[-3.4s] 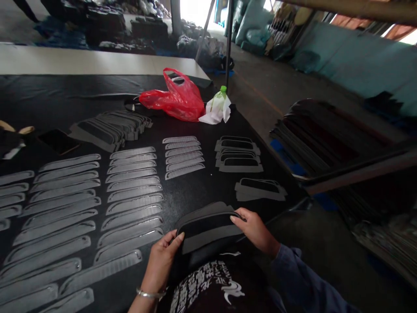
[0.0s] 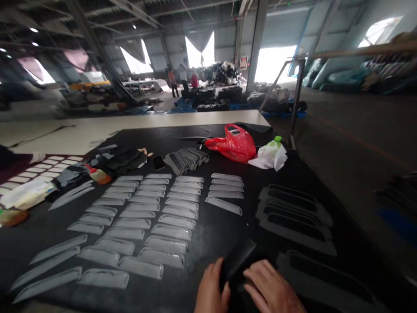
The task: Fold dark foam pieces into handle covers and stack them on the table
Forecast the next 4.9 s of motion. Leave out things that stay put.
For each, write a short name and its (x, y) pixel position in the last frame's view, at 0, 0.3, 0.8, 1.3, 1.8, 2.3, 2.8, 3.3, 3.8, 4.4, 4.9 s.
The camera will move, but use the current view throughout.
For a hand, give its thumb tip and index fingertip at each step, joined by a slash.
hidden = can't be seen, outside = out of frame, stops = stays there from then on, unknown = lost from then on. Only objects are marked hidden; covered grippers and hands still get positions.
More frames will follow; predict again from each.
black foam strip with grey underside: (238, 263) (238, 291) (252, 261) (244, 263) (219, 273) (216, 273) (217, 272) (216, 272) (215, 272) (219, 272) (226, 272)
plain grey foam panel: (218, 252) (218, 252) (228, 276) (223, 279) (215, 279) (213, 278) (214, 278) (214, 278) (213, 278) (217, 278) (227, 279)
left hand: (227, 286)/(227, 263) (221, 308)/(232, 279) (209, 307)/(200, 271) (203, 299)/(198, 269) (200, 291)/(202, 285) (201, 290)/(202, 271) (201, 290)/(203, 272) (201, 290)/(204, 273) (202, 290)/(203, 275) (201, 295)/(208, 275) (200, 295)/(208, 276)

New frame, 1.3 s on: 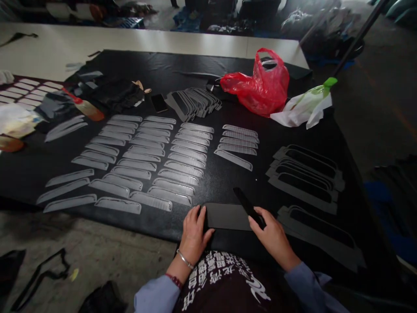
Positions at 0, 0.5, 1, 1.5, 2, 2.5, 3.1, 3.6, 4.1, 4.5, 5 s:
black foam strip with grey underside: (249, 208) (221, 211) (219, 209) (220, 208) (221, 208) (220, 208) (224, 209) (232, 210) stops
left hand: (208, 226)/(205, 207) (207, 223)/(208, 218) (207, 221)/(209, 209) (207, 221)/(210, 210) (207, 221)/(211, 210) (208, 221)/(210, 211) (206, 223)/(214, 212) (205, 223)/(213, 212) (205, 223)/(213, 212) (208, 222)/(216, 212) (222, 222)/(226, 210)
right hand: (251, 218)/(251, 210) (235, 219)/(231, 210) (232, 217)/(227, 209) (232, 216)/(227, 210) (232, 217)/(228, 209) (232, 217)/(227, 210) (234, 216)/(231, 203) (254, 215)/(257, 221) (254, 213)/(255, 217) stops

